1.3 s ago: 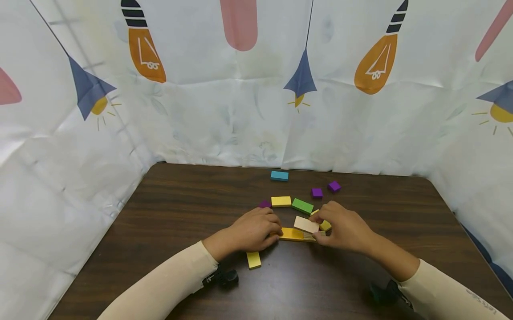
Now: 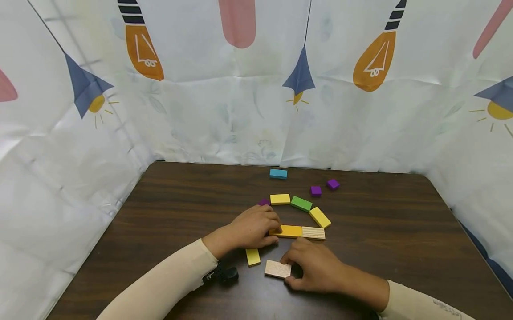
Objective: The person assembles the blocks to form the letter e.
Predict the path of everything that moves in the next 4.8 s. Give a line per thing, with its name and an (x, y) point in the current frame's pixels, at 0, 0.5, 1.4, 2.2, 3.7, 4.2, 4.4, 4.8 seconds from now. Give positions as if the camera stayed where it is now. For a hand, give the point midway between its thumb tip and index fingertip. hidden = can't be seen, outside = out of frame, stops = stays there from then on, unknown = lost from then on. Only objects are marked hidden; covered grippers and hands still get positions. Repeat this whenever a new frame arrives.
plain light wooden block: (278, 269) (272, 275) stops
right hand: (277, 276) (270, 287) (266, 288) (278, 228) (274, 176) (277, 178) stops

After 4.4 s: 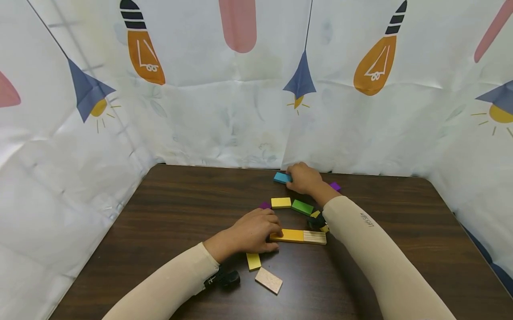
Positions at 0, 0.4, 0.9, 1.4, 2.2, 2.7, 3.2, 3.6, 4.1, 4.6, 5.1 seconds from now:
blue rectangular block: (283, 179) (284, 179) (291, 192) (300, 206) (305, 226) (305, 239) (304, 254) (302, 267) (299, 281) (296, 288) (296, 289)
right hand: (280, 180) (281, 182) (289, 196) (299, 212) (305, 231) (306, 246) (304, 260) (301, 273) (298, 287) (295, 296) (295, 298)

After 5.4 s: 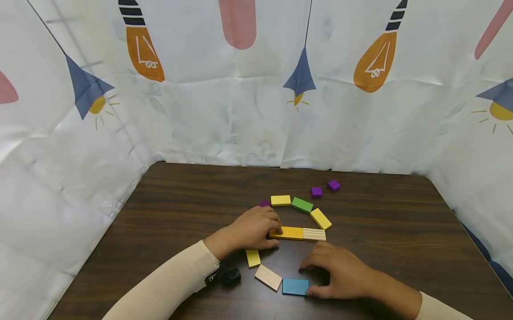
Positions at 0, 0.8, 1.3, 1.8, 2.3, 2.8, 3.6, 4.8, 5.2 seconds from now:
small purple square block: (317, 191) (317, 191) (317, 191) (317, 191) (319, 194) (323, 203) (326, 231) (319, 265) (318, 277)
right hand: (297, 282) (313, 203) (312, 194) (310, 194) (314, 197) (317, 207) (320, 235) (313, 270) (311, 281)

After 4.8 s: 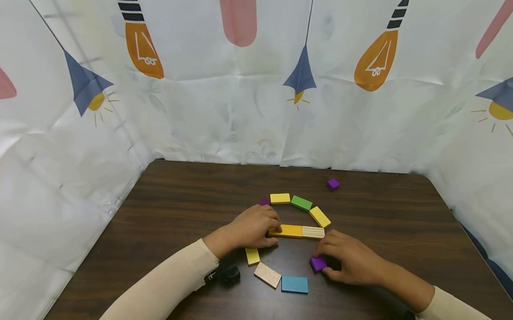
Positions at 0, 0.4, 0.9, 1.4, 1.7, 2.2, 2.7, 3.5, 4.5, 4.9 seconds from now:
small purple square block: (318, 263) (317, 275) (316, 281) stops
small purple square block: (333, 184) (333, 184) (333, 184) (333, 184) (333, 184) (333, 184) (333, 184) (333, 184) (338, 196) (338, 205)
right hand: (312, 268) (310, 279) (308, 287) (308, 283) (313, 259) (324, 219) (326, 195) (329, 186) (334, 200) (334, 209)

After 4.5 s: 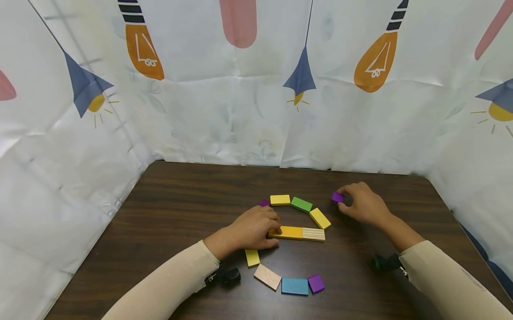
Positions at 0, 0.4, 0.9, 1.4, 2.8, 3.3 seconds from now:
small purple square block: (338, 197) (338, 206) (336, 220) (333, 235) (328, 268) (328, 275)
right hand: (334, 201) (334, 210) (332, 225) (329, 240) (323, 274) (321, 279)

